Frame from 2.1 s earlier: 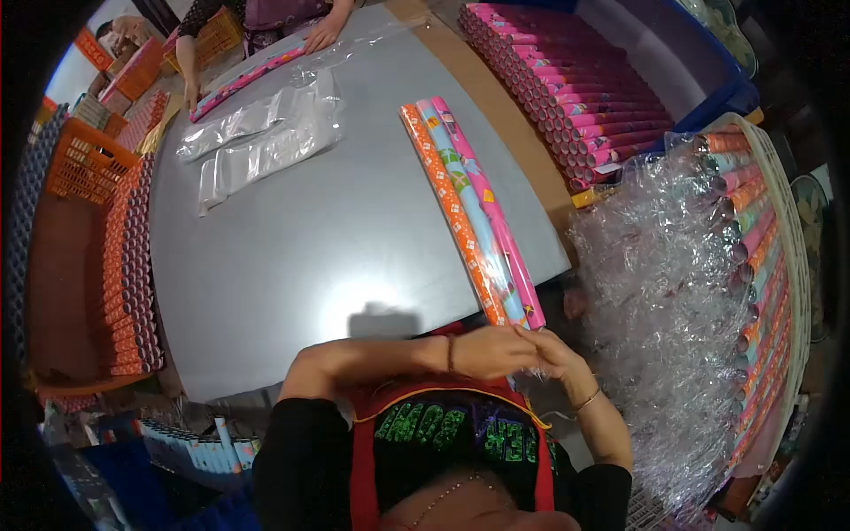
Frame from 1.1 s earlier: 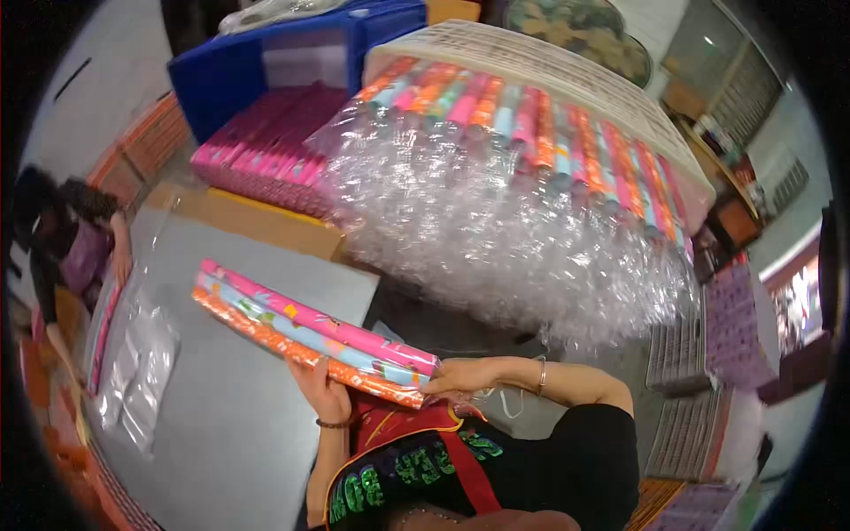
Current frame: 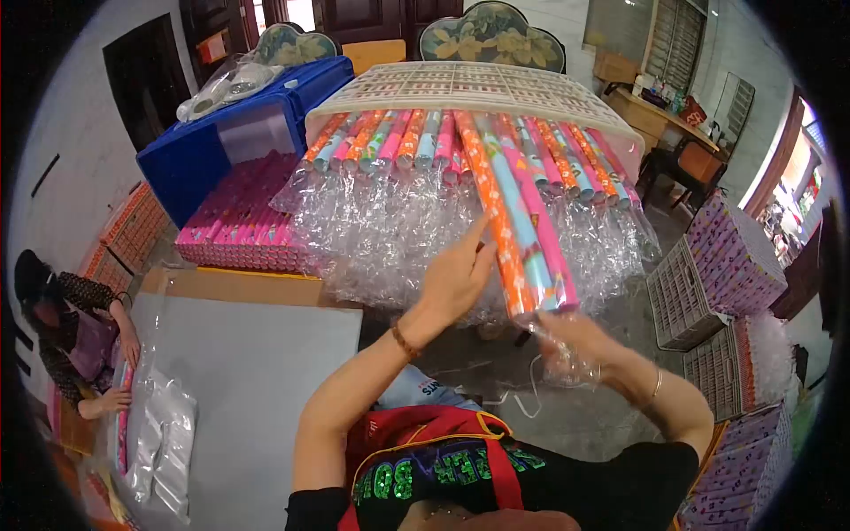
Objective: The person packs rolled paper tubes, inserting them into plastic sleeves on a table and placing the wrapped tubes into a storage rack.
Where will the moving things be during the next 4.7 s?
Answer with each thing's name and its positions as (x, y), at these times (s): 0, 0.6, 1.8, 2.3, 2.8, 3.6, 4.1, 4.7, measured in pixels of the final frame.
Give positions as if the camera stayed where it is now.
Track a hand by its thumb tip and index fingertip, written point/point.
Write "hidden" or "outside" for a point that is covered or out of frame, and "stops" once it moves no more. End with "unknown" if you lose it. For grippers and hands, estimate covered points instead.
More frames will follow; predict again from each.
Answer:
wrapped bundle of three paper tubes: (515, 212) (478, 142) (482, 143) (490, 145) hidden hidden hidden hidden
clear plastic sleeve: hidden hidden hidden hidden hidden hidden (170, 443) (204, 448)
left hand: (491, 255)/(488, 219) (465, 189)/(502, 158) (479, 170)/(489, 146) (473, 310)/(485, 294) (309, 429)/(308, 419) (178, 428)/(174, 425) (172, 435)/(174, 437) (205, 452)/(190, 450)
right hand: (537, 312)/(533, 336) (473, 182)/(462, 192) (454, 111)/(454, 93) (462, 108)/(468, 103) (538, 160)/(524, 154) (208, 416)/(198, 415) (172, 392)/(163, 385) (220, 403)/(224, 405)

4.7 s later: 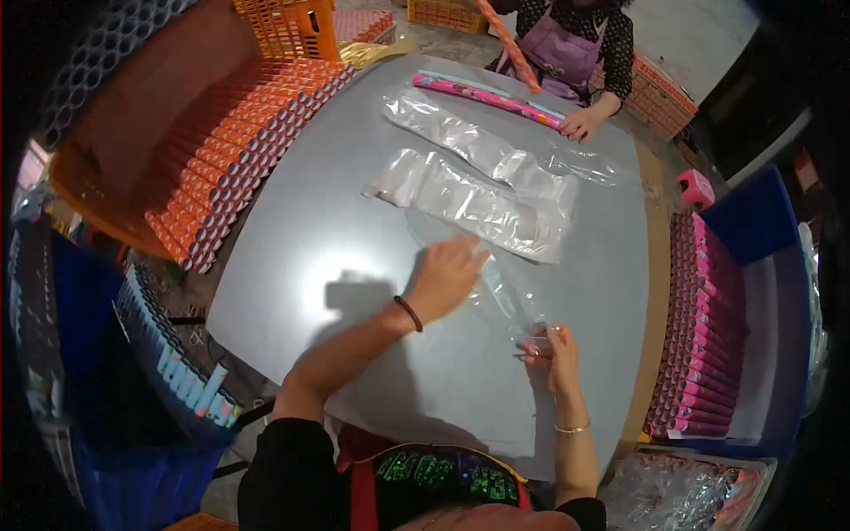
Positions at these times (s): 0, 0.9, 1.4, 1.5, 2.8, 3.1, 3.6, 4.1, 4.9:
clear plastic sleeve: (485, 279) (439, 290) (428, 294) (426, 299) (433, 292) (419, 282) (429, 275) (433, 269) (432, 262)
left hand: (479, 282)/(483, 256) (393, 313)/(400, 289) (519, 362)/(516, 342) (516, 368)/(514, 346) (517, 348)/(530, 332) (530, 341)/(523, 336) (515, 329)/(511, 305) (406, 277)/(390, 236) (400, 295)/(409, 280)
right hand: (547, 327)/(542, 325) (544, 362)/(550, 343) (528, 351)/(514, 361) (525, 354)/(518, 363) (537, 367)/(547, 352) (518, 364)/(530, 344) (525, 362)/(533, 356) (545, 339)/(539, 330) (511, 334)/(521, 333)

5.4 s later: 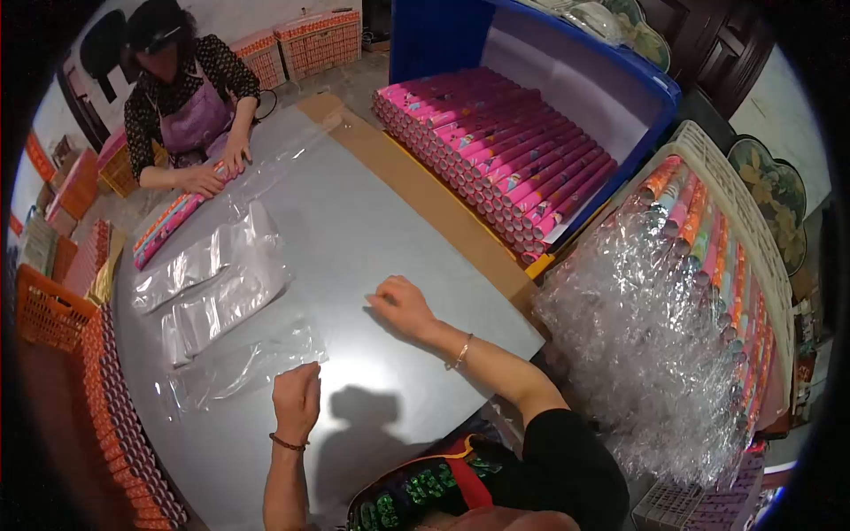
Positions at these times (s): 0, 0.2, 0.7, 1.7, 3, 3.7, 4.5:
pink paper tube: hidden hidden (494, 105) (477, 117) (294, 323) (284, 429) (273, 426)
left hand: (316, 379)/(316, 369) (350, 330)/(352, 320) (436, 127)/(432, 118) (428, 154)/(416, 145) (295, 370)/(310, 338) (287, 432)/(278, 421) (275, 429)/(265, 422)
right hand: (367, 303)/(382, 306) (401, 266)/(411, 272) (404, 263)/(413, 267) (404, 265)/(416, 268) (395, 379)/(379, 365) (361, 395)/(333, 381) (348, 391)/(321, 380)

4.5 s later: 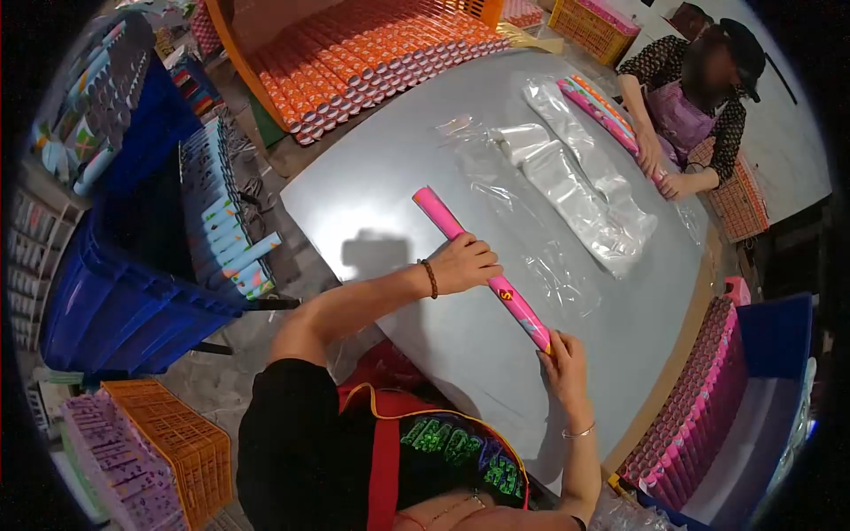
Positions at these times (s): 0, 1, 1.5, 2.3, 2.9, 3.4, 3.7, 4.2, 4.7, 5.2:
pink paper tube: (494, 280) (503, 274) (529, 296) (534, 292) (513, 276) (513, 276) (512, 279) (509, 279) stops
left hand: (488, 281)/(498, 272) (490, 275)/(502, 263) (490, 274)/(505, 264) (497, 269)/(507, 260) (495, 269)/(509, 255) (467, 311)/(478, 307) (316, 257)/(323, 248) (258, 259)/(255, 242) (266, 255)/(263, 241) (276, 247)/(275, 230)
right hand: (541, 356)/(552, 330) (549, 345)/(561, 330) (562, 331)/(573, 318) (519, 293)/(517, 287) (521, 285)/(525, 277) stops

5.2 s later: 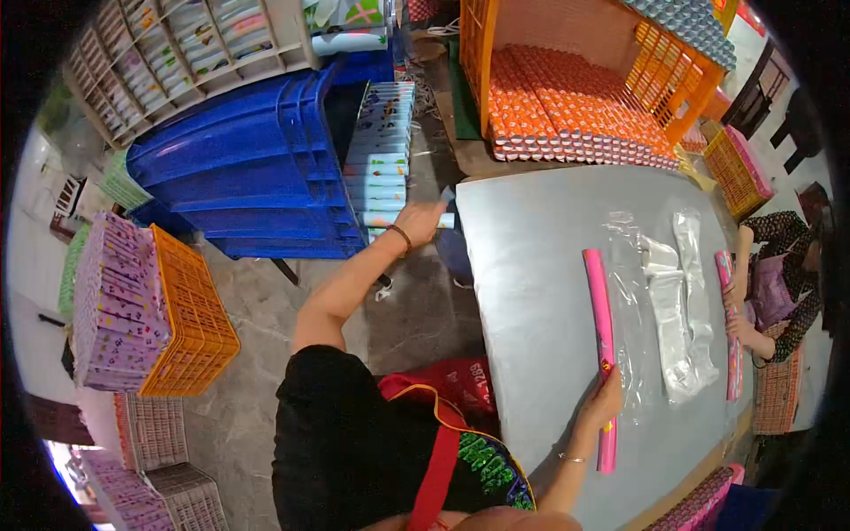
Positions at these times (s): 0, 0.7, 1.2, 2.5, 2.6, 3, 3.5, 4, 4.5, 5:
light blue paper tube: (396, 220) (535, 344) (550, 344) (585, 355) (584, 355) (584, 355) (584, 356) (585, 357) (593, 365) (594, 369)
left hand: (428, 227)/(435, 212) (593, 436)/(612, 440) (535, 453)/(551, 457) (568, 464)/(575, 471) (569, 465)/(576, 473) (574, 460)/(582, 467) (574, 467)/(585, 472) (572, 464)/(583, 469) (584, 333)/(599, 336) (589, 340)/(600, 335)
right hand: (609, 372)/(611, 368) (608, 373)/(614, 371) (604, 376)/(617, 365) (604, 380)/(608, 367) (604, 380)/(609, 367) (605, 383)/(609, 366) (604, 383)/(609, 366) (578, 387)/(609, 366) (577, 390)/(609, 368) (583, 398)/(613, 375)

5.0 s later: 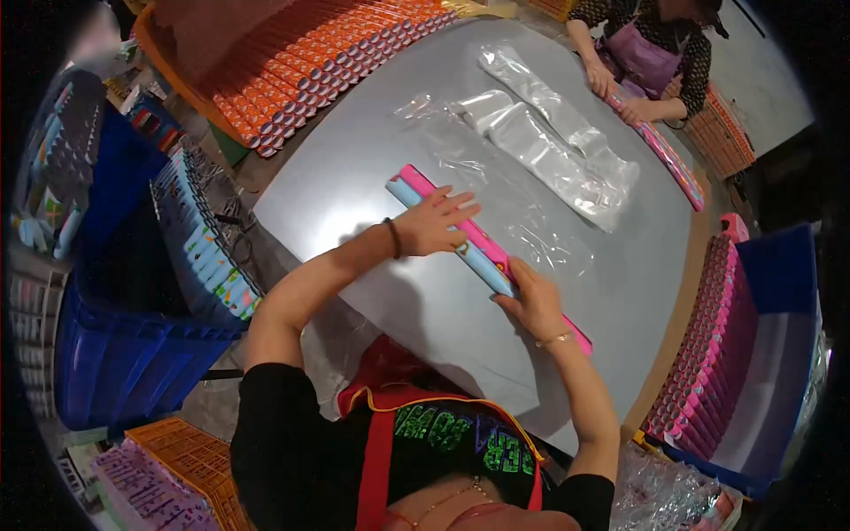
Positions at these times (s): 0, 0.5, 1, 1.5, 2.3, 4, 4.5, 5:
pink paper tube: (497, 255) (511, 265) (506, 264) (509, 267) (510, 263) (511, 272) stops
light blue paper tube: (485, 268) (497, 277) (492, 278) (495, 279) (495, 276) (496, 281) stops
orange patterned paper tube: hidden hidden hidden hidden (271, 74) (483, 292) hidden hidden
left hand: (458, 245)/(465, 232) (475, 267)/(480, 255) (444, 242)/(453, 216) (304, 109)/(308, 100) (303, 108)/(315, 101) (558, 400)/(572, 394) unknown
right hand: (498, 301)/(510, 259) (487, 281)/(507, 244) (486, 281)/(507, 249) (485, 282)/(506, 248) (485, 283)/(507, 250) (482, 282)/(502, 248) (485, 274)/(501, 249) (484, 275)/(500, 250)

